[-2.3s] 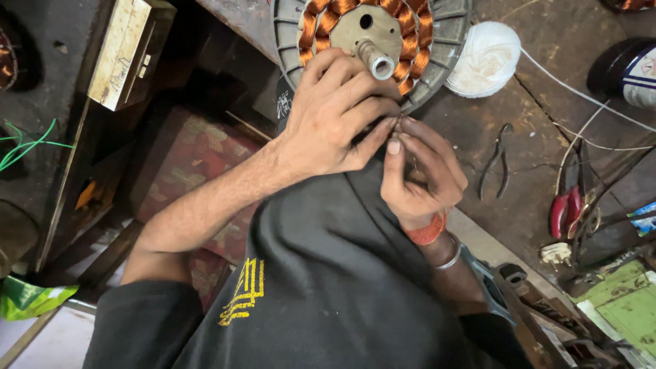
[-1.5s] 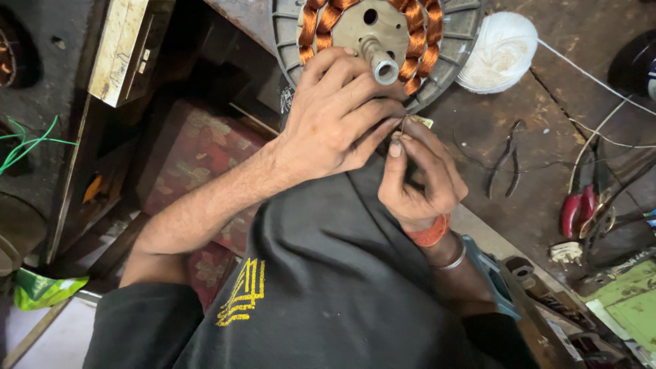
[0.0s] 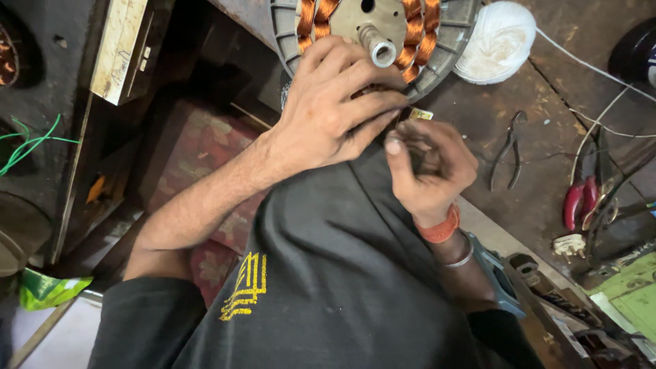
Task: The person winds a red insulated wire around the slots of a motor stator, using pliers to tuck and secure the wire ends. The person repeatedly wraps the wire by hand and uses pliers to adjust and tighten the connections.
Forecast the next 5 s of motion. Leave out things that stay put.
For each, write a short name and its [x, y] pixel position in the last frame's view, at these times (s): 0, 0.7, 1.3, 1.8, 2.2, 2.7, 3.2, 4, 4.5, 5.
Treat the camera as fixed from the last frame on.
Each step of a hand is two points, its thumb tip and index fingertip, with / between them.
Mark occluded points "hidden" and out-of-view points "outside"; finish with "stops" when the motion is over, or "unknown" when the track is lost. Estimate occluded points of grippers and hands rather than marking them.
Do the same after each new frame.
left hand: [384, 118]/[396, 101] [381, 111]/[386, 96] [379, 111]/[384, 91] [380, 110]/[384, 93] [370, 115]/[391, 88] [367, 118]/[388, 90] [374, 120]/[390, 91] [381, 114]/[381, 99] stops
right hand: [396, 138]/[411, 121] [413, 95]/[420, 85] [395, 124]/[402, 112] [402, 110]/[409, 101] [394, 119]/[400, 109] [409, 105]/[419, 98] [393, 117]/[399, 107] [394, 141]/[394, 133] [400, 115]/[413, 106] [404, 113]/[412, 106]

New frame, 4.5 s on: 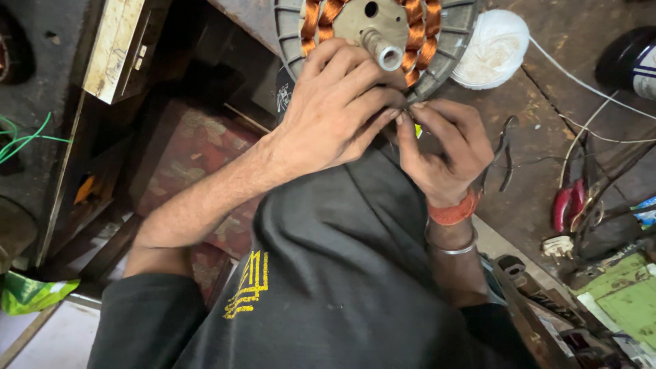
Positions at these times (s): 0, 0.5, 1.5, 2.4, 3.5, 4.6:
right hand: [404, 115]/[418, 107] [407, 113]/[417, 107] [508, 116]/[510, 99] [392, 129]/[403, 121] [397, 138]/[410, 137] [395, 138]/[409, 135]

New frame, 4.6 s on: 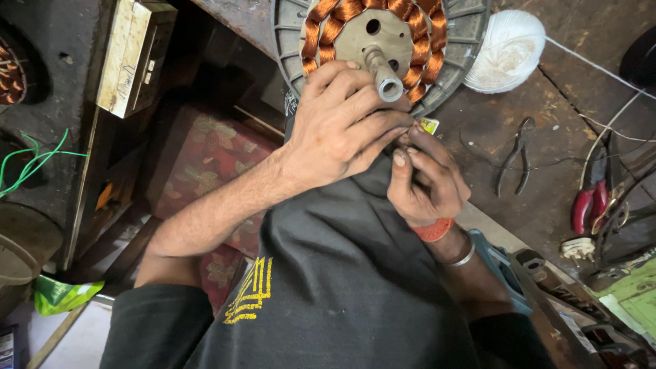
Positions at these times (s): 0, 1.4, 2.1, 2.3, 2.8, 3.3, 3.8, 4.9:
left hand: [395, 131]/[402, 111] [396, 133]/[403, 119] [384, 136]/[397, 118] [375, 136]/[396, 114] [377, 134]/[393, 116] [374, 133]/[398, 112] [380, 134]/[396, 112] [384, 129]/[396, 111]
right hand: [401, 152]/[415, 149] [400, 153]/[421, 136] [417, 117]/[419, 110] [402, 146]/[406, 139] [423, 118]/[429, 114] [392, 142]/[397, 133] [421, 117]/[428, 109] [390, 145]/[394, 134]

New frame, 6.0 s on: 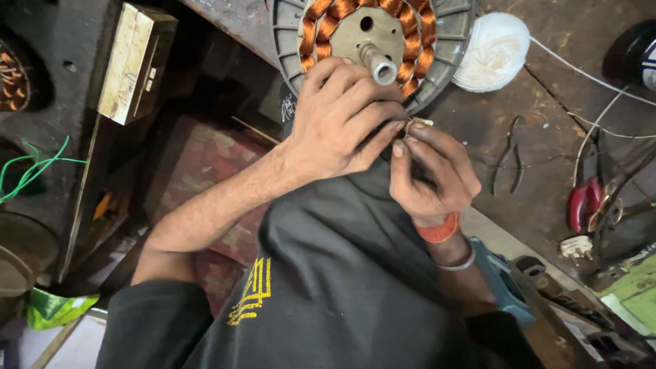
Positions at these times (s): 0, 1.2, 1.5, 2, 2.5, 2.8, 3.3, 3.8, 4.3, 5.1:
left hand: [393, 122]/[397, 106] [384, 127]/[393, 106] [385, 127]/[394, 107] [387, 126]/[395, 109] [386, 126]/[395, 106] [378, 126]/[392, 104] stops
right hand: [402, 138]/[411, 138] [403, 135]/[406, 130] [402, 138]/[409, 132] [403, 139]/[411, 127] [419, 106]/[426, 100] [416, 126]/[423, 117] [403, 124]/[407, 111] [410, 118]/[415, 106] [398, 127]/[406, 120] [405, 121]/[412, 114]

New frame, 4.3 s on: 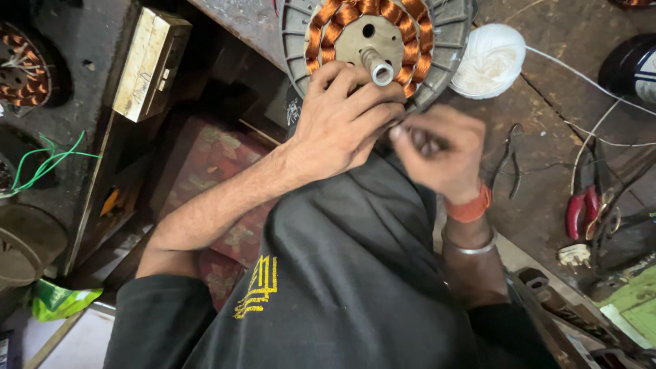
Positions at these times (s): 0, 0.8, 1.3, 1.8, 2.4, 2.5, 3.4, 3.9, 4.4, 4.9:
copper-wound motor stator on grey ribbed base: [368, 47] [366, 47] [374, 45] [383, 37] [369, 34] [370, 36] [372, 37] [384, 34] [358, 35] [358, 35]
red insulated wire: hidden hidden hidden hidden hidden hidden hidden [399, 107] [356, 113] [344, 164]
dark metal cutting pliers: [508, 156] [508, 156] [520, 153] [541, 153] [411, 144] [411, 145] [410, 143] [511, 151] [527, 138] [527, 138]
left hand: [382, 126]/[400, 103] [382, 129]/[396, 108] [401, 122]/[407, 106] [400, 117]/[410, 104] [390, 113]/[401, 100] [389, 115]/[400, 101] [392, 113]/[400, 101] [383, 128]/[379, 113] [337, 137]/[329, 120] [340, 174]/[337, 156]
right hand: [399, 132]/[406, 125] [405, 125]/[411, 119] [503, 164]/[536, 153] [501, 190]/[501, 176] [408, 190]/[389, 151] [411, 189]/[390, 152] [407, 171]/[397, 172] [495, 173]/[502, 167] [477, 165]/[509, 143] [362, 136]/[362, 139]

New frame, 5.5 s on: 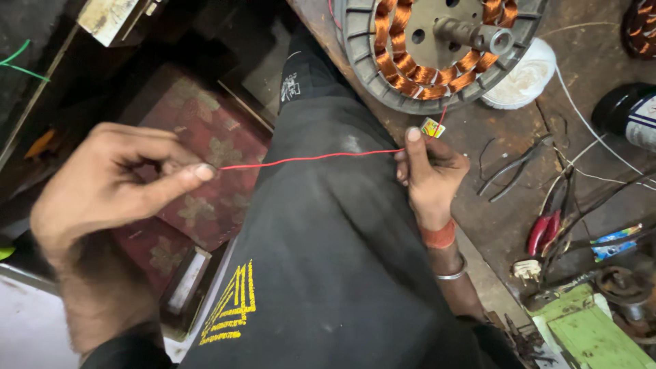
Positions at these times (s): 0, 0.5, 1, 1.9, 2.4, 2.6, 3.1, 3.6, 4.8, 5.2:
copper-wound motor stator on grey ribbed base: [443, 26] [443, 26] [443, 26] [441, 60] [422, 83] [461, 93] [461, 93] [461, 93] [434, 77] [428, 77]
red insulated wire: [328, 156] [336, 158] [370, 162] [371, 182] [399, 209] [395, 211] [409, 192] [403, 166] hidden hidden
left hand: [203, 179]/[195, 177] [182, 171]/[189, 193] [339, 182]/[341, 200] [381, 189]/[385, 184] [405, 217]/[409, 209] [402, 220]/[405, 211] [393, 196]/[404, 186] [395, 165]/[401, 157] [384, 154]/[411, 148] [380, 151]/[411, 145]
right hand: [415, 132]/[404, 147] [413, 130]/[406, 141] [395, 214]/[427, 178] [473, 117]/[490, 82] [480, 101]/[506, 66] [447, 153]/[446, 144] [443, 203]/[441, 197] [468, 225]/[472, 220] [429, 164]/[418, 157] [426, 163]/[420, 155]

